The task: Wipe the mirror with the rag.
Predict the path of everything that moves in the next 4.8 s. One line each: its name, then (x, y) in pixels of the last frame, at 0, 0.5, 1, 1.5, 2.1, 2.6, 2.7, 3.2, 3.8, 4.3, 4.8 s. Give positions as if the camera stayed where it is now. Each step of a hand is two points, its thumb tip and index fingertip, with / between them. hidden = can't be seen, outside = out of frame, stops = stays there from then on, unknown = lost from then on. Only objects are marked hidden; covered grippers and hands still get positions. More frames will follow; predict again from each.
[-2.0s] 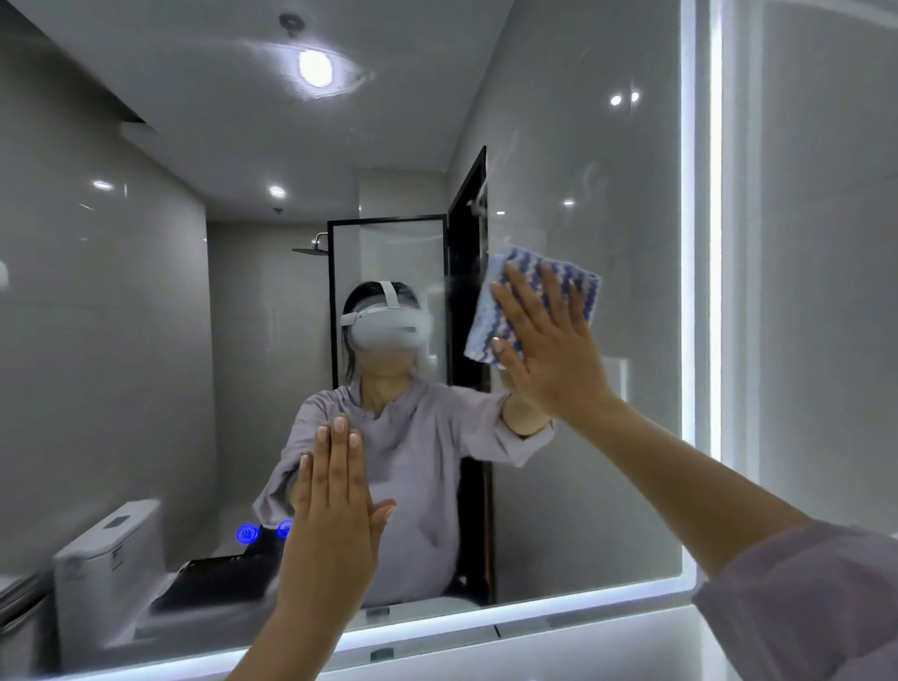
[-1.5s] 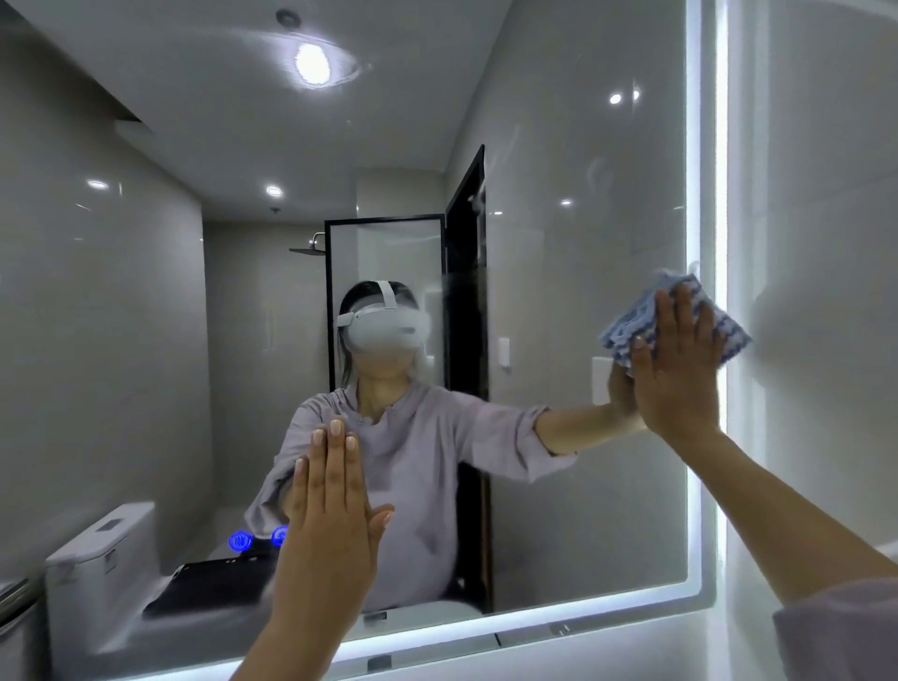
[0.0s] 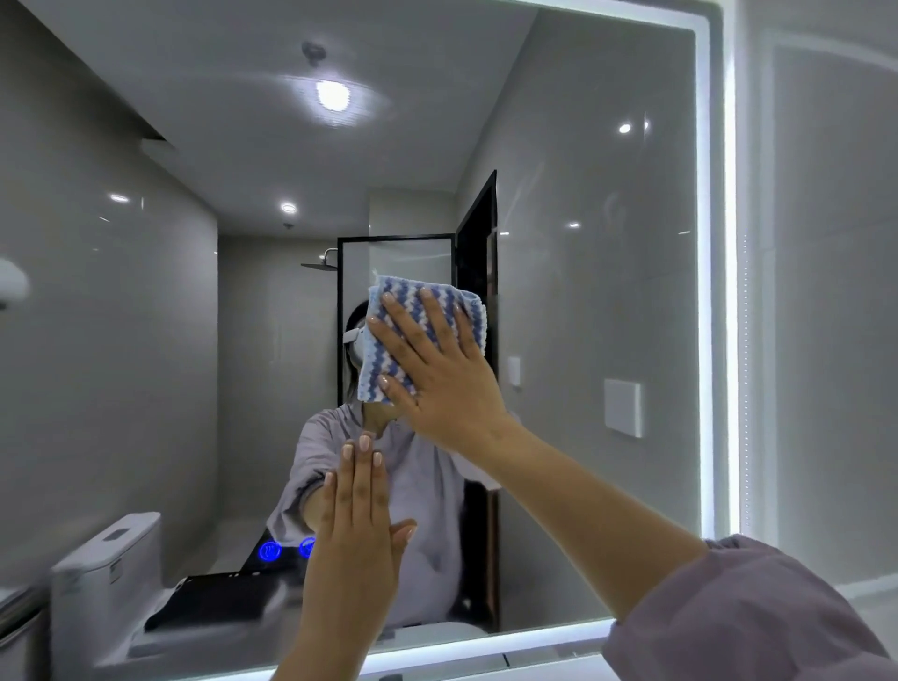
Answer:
blue and white striped rag: (421, 338) (512, 332) (662, 346) (694, 361) (446, 298) (446, 294) (453, 287) (623, 282) (694, 309) (556, 269) (467, 247)
left hand: (413, 500)/(368, 466) (412, 518)/(368, 464) (415, 516)/(371, 462) (413, 512)/(368, 465) (413, 512)/(369, 464) (424, 415)/(356, 340) (428, 405)/(357, 329) stops
right hand: (389, 371)/(383, 312) (476, 362)/(480, 307) (623, 360)/(643, 318) (655, 361)/(688, 327) (394, 343)/(401, 276) (409, 330)/(413, 261) (418, 319)/(419, 254) (584, 299)/(605, 244) (661, 305)/(698, 273) (504, 290)/(539, 230) (426, 281)/(434, 213)

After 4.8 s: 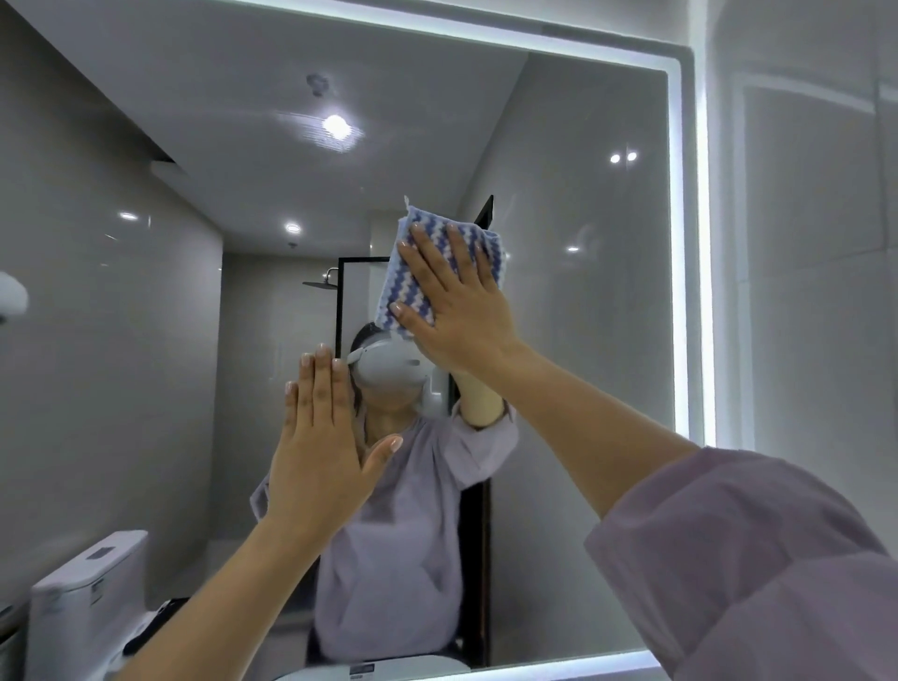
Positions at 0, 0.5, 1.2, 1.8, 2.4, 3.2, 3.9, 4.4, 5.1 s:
blue and white striped rag: (441, 274) (565, 264) (658, 293) (409, 255) (424, 247) (669, 282) (473, 268) (388, 236) (623, 239)
right hand: (399, 306)/(409, 241) (521, 279)/(550, 228) (616, 292)/(655, 258) (357, 286)/(376, 219) (383, 279)/(394, 212) (635, 281)/(673, 242) (423, 295)/(451, 233) (342, 268)/(355, 201) (581, 239)/(613, 198)

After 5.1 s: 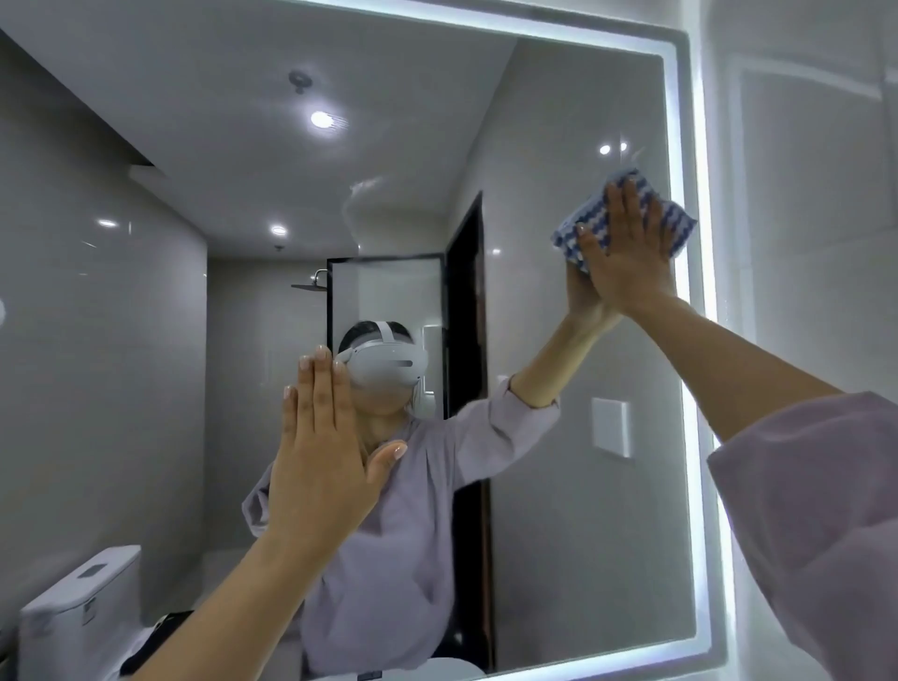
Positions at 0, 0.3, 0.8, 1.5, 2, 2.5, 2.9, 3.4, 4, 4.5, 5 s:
blue and white striped rag: (624, 227) (662, 270) (667, 378) (680, 480) (684, 521) (685, 596) (609, 588) (533, 464) (614, 485) (565, 528) outside
left hand: (403, 438)/(327, 360) (404, 441)/(331, 361) (408, 437)/(332, 360) (408, 436)/(332, 360) (406, 440)/(332, 362) (406, 433)/(329, 360) (406, 433)/(330, 360) (405, 440)/(329, 361) (403, 439)/(327, 361) (402, 437)/(330, 361) (401, 677)/(337, 600)
right hand: (582, 229)/(613, 186) (624, 271)/(658, 233) (630, 381)/(659, 342) (652, 465)/(693, 432) (650, 515)/(690, 484) (652, 570)/(695, 553) (559, 555)/(612, 549) (461, 486)/(531, 424) (546, 475)/(619, 445) (540, 520)/(585, 488) (565, 626)/outside

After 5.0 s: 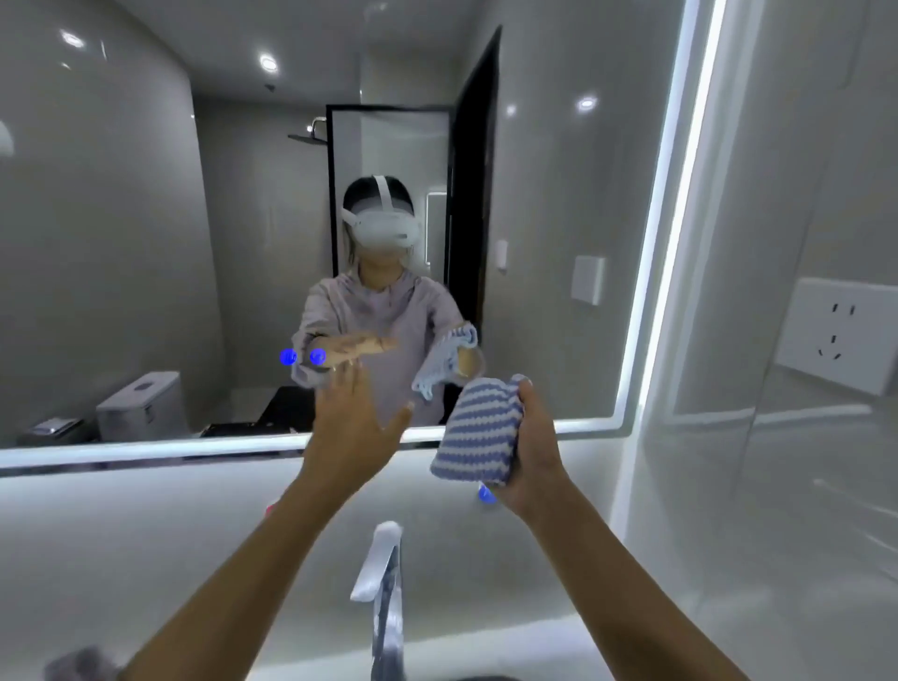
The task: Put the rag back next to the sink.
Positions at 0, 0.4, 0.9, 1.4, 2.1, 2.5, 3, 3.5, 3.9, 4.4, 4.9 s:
blue and white striped rag: (478, 431) (439, 573) (455, 659) outside outside outside outside outside outside (593, 648) outside
left hand: (406, 401)/(362, 362) (400, 592)/(417, 601) (405, 677)/(423, 643) outside outside outside outside outside outside/(583, 655) (569, 639)/(557, 630) outside
right hand: (516, 379)/(500, 401) (437, 542)/(421, 540) (469, 573)/(452, 595) (477, 626)/(446, 635) outside outside outside outside/(641, 680) (643, 654)/(634, 651) (605, 628)/(601, 626) outside

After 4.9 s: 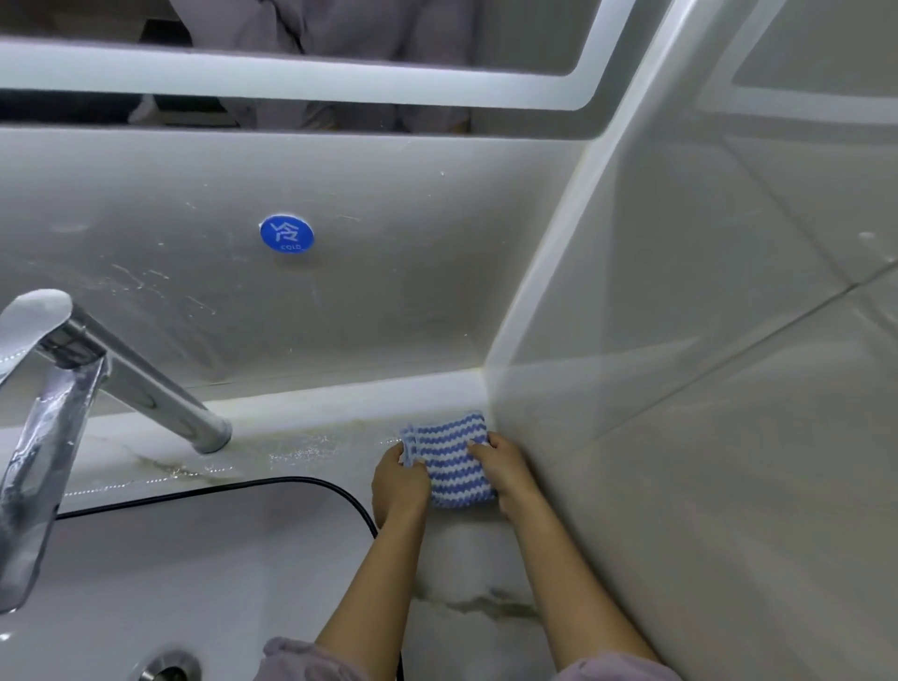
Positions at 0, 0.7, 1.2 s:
left hand: (417, 451)/(411, 442) (422, 471)/(409, 445) (448, 506)/(420, 460)
right hand: (468, 448)/(460, 441) (472, 488)/(482, 444) (464, 502)/(488, 459)

